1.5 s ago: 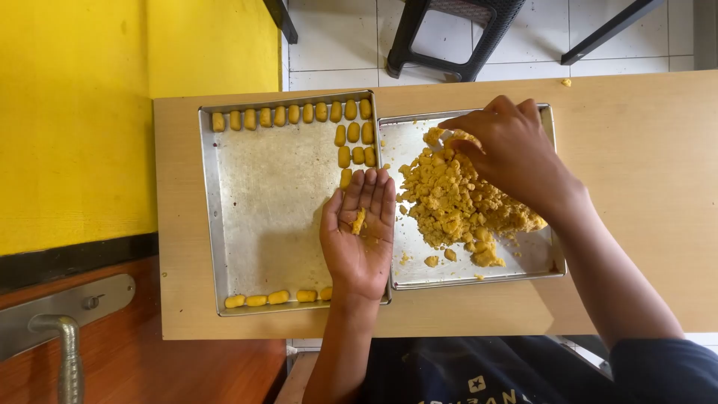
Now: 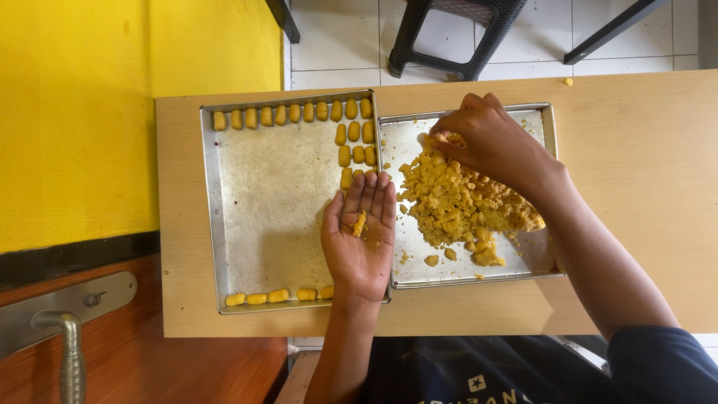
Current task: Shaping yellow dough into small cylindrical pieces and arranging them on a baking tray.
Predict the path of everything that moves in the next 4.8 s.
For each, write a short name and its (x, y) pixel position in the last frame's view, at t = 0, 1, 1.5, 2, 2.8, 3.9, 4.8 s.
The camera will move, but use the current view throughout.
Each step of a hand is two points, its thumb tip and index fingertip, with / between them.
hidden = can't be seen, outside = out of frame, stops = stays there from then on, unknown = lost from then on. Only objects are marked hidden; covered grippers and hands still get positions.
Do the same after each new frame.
small yellow dough piece: (359, 223) (380, 209) (387, 218) (386, 213) (388, 215) (395, 220) (393, 221)
left hand: (339, 198)/(360, 176) (359, 175)/(389, 156) (374, 176)/(410, 160) (370, 173)/(399, 158) (369, 180)/(395, 165) (382, 181)/(409, 167) (371, 180)/(410, 156)
right hand: (433, 151)/(436, 136) (401, 216)/(397, 206) (407, 217)/(393, 211) (406, 225)/(396, 211) (406, 229)/(408, 209) (401, 239)/(396, 212) (405, 232)/(402, 204)

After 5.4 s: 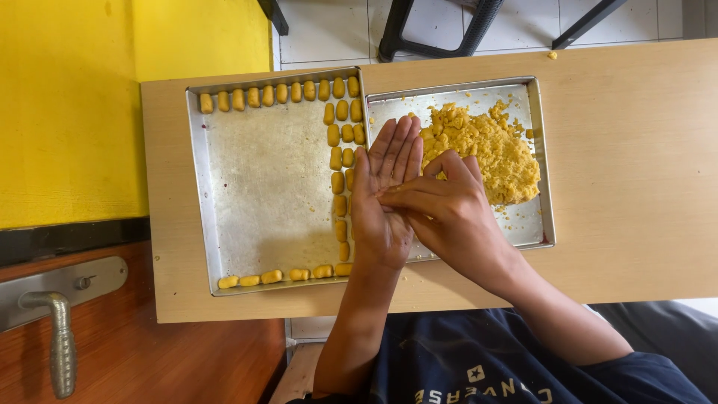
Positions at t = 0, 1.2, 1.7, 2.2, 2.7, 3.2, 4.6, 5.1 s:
small yellow dough piece: hidden (368, 200) (378, 229) (388, 257) hidden hidden hidden (411, 244)
left hand: (356, 150)/(395, 124) (323, 155)/(367, 116) (333, 189)/(366, 137) (339, 217)/(377, 163) (351, 206)/(388, 160) (364, 196)/(409, 160) (382, 194)/(427, 164) (389, 196)/(434, 169)
right hand: (393, 200)/(382, 199) (385, 212)/(367, 193) (384, 250)/(372, 214) (392, 263)/(383, 244) (392, 254)/(391, 258) (402, 305)/(380, 252) (454, 303)/(406, 239) (436, 330)/(396, 258)

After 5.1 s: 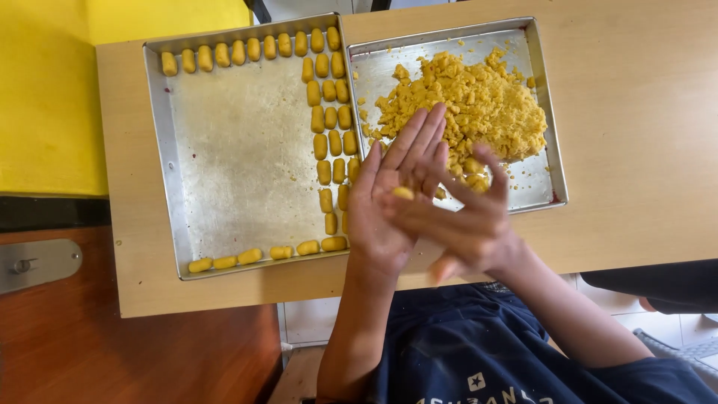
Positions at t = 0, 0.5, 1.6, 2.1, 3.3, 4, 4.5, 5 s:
small yellow dough piece: (403, 194) (402, 200) (410, 211) (421, 193) (407, 189) (398, 186) (388, 202) (395, 203)
left hand: (374, 142)/(425, 110) (379, 152)/(427, 119) (393, 158)/(435, 125) (390, 152)/(439, 116) (386, 153)/(425, 115) (378, 152)/(418, 114) (366, 151)/(409, 112) (377, 145)/(426, 114)
right hand: (436, 287)/(385, 214) (433, 301)/(385, 226) (499, 268)/(425, 188) (478, 258)/(410, 173) (452, 287)/(404, 186) (440, 284)/(398, 192) (414, 311)/(373, 223) (410, 219)/(389, 177)

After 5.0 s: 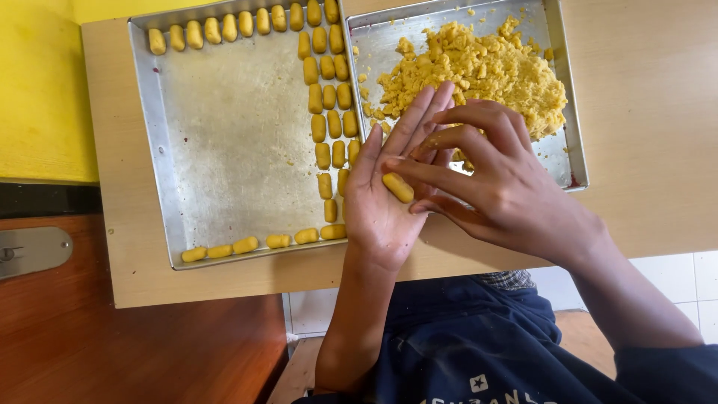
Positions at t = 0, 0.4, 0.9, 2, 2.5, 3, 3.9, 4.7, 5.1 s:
small yellow dough piece: (397, 187) (401, 191) (405, 190) hidden (284, 44) (285, 52) (281, 45) stops
left hand: (378, 124)/(432, 90) (387, 123)/(447, 94) (390, 123)/(444, 100) (313, 189)/(347, 143) (300, 200)/(334, 154) (307, 193)/(345, 149) (288, 196)/(323, 148) stops
right hand: (414, 206)/(391, 160) (412, 193)/(393, 170) (415, 181)/(393, 169) unknown

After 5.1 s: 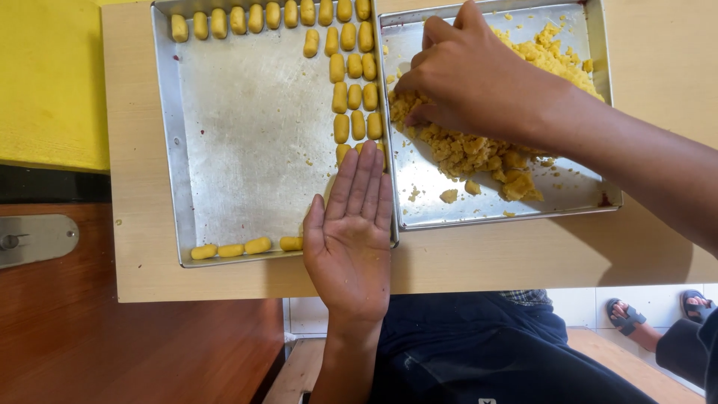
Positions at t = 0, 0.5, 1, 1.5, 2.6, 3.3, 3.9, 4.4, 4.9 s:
small yellow dough lump: hidden hidden hidden hidden (401, 90) (383, 199) (370, 192) (360, 187) (334, 188)
left hand: (317, 197)/(355, 151) (321, 197)/(359, 153) (327, 197)/(364, 153) (328, 198)/(366, 153) (323, 192)/(359, 145) (354, 154)/(391, 106) (359, 140)/(387, 96) (325, 139)/(356, 98) (298, 146)/(317, 103)
right hand: (412, 124)/(405, 92) (403, 108)/(420, 115) (403, 108)/(393, 100) (408, 106)/(416, 98) (402, 71)/(392, 81) (393, 194)/(372, 185) (385, 203)/(393, 191) (422, 183)/(412, 149) (410, 134)/(393, 99)

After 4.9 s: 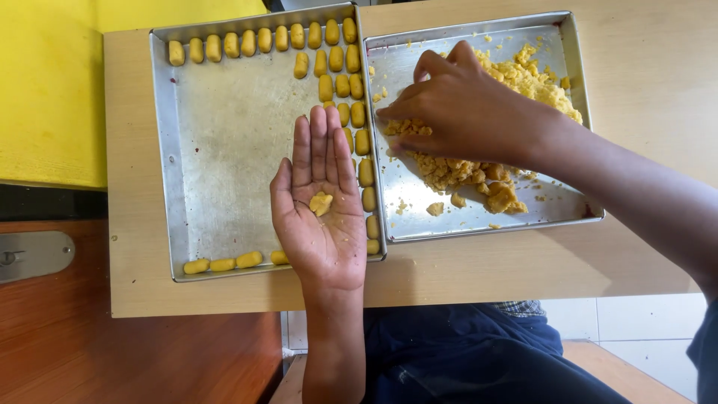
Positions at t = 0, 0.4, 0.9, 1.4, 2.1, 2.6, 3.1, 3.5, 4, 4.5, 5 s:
small yellow dough lump: (321, 203) (321, 205) (331, 208) (332, 203) (366, 186) (353, 185) (339, 185) (327, 186) (326, 186) (327, 184) (361, 181)
left hand: (286, 164)/(303, 123) (287, 166)/(302, 125) (299, 167)/(318, 127) (298, 161)/(320, 120) (333, 144)/(361, 99) (353, 128)/(395, 91) (302, 138)/(327, 99) (290, 141)/(313, 104) (290, 140)/(311, 104) (294, 139)/(314, 102) (336, 134)/(369, 94)
right hand: (395, 150)/(378, 118) (411, 130)/(423, 148) (404, 145)/(403, 144) (411, 146)/(424, 159) (384, 179)/(379, 156) (394, 173)/(378, 183) (437, 152)/(417, 134) (401, 171)/(399, 129) (404, 139)/(422, 150) (395, 136)/(398, 125) (373, 170)/(366, 168)

